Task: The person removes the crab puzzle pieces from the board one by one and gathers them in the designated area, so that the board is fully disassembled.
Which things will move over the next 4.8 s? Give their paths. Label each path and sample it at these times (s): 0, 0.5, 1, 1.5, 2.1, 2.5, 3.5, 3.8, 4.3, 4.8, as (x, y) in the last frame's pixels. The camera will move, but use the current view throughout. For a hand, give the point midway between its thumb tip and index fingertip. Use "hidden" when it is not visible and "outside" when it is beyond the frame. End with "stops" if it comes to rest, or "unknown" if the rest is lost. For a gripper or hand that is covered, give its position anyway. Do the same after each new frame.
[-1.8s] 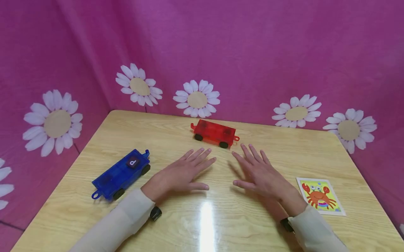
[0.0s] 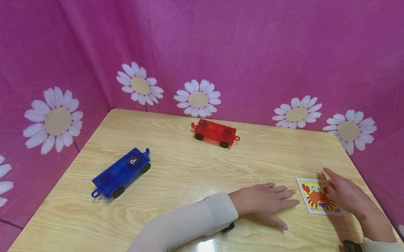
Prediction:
white crab puzzle board: (319, 196) (319, 196) (320, 196) (319, 196) (298, 189) (277, 185) (228, 179) (217, 178) (210, 178) (209, 178)
left hand: (293, 212) (299, 209) (302, 209) (302, 207) (283, 198) (261, 193) (212, 188) (203, 186) (196, 184) (195, 185)
right hand: (322, 173) (323, 175) (322, 176) (322, 179) (303, 177) (285, 174) (236, 168) (227, 169) (222, 168) (222, 166)

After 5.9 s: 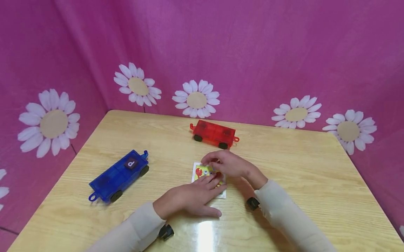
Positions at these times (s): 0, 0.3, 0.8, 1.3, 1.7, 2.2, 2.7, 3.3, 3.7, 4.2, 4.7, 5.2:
yellow puzzle piece with red claw: (199, 171) (199, 171) (199, 171) (199, 171) (199, 171) (200, 170) (199, 169) (230, 168) (235, 170) (235, 171) (236, 175) (236, 175)
right hand: (208, 162) (206, 163) (205, 163) (204, 162) (204, 163) (204, 162) (201, 160) (230, 159) (236, 163) (236, 163) (226, 162) (210, 164)

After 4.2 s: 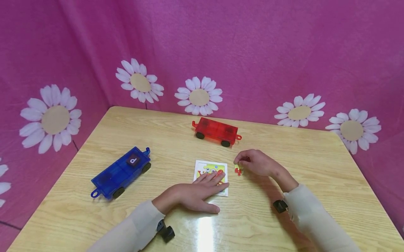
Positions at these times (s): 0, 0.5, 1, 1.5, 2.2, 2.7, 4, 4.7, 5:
right hand: (239, 161) (229, 160) (213, 162) (209, 164) (211, 162) stops

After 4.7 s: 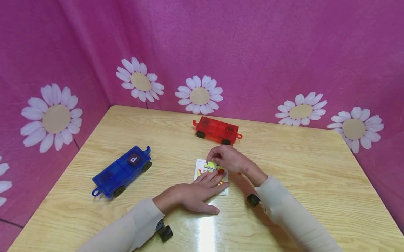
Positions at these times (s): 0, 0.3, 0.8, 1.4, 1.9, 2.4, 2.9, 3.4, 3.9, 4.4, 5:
yellow puzzle piece with crab eyes: (211, 166) (212, 166) (218, 158) (242, 164) (257, 169) (258, 169) (258, 169) (259, 170) hidden hidden hidden
right hand: (212, 160) (212, 160) (219, 152) (241, 158) (255, 163) (255, 163) (254, 162) (253, 162) (241, 161) (228, 161) (221, 166)

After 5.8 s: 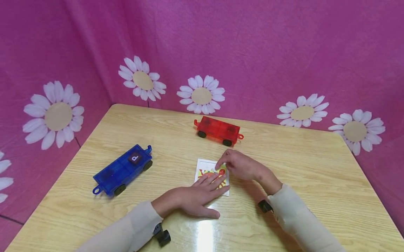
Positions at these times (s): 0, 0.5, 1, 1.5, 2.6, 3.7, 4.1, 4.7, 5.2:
yellow puzzle piece with red claw and blue spot: (222, 170) (221, 169) (221, 168) (222, 169) (260, 169) (278, 171) stops
right hand: (223, 166) (222, 162) (222, 162) (222, 162) (258, 161) (273, 164) (274, 164) (261, 160) (238, 161)

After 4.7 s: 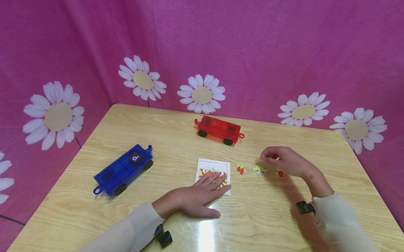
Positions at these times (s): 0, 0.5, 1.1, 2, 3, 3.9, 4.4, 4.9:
yellow puzzle piece with orange crab legs: (203, 174) (203, 174) (203, 174) (203, 174) (203, 174) (206, 172) (224, 169) (243, 177)
right hand: (262, 160) (239, 160) (212, 162) (207, 167) (207, 166) (206, 163) (223, 162) (242, 170)

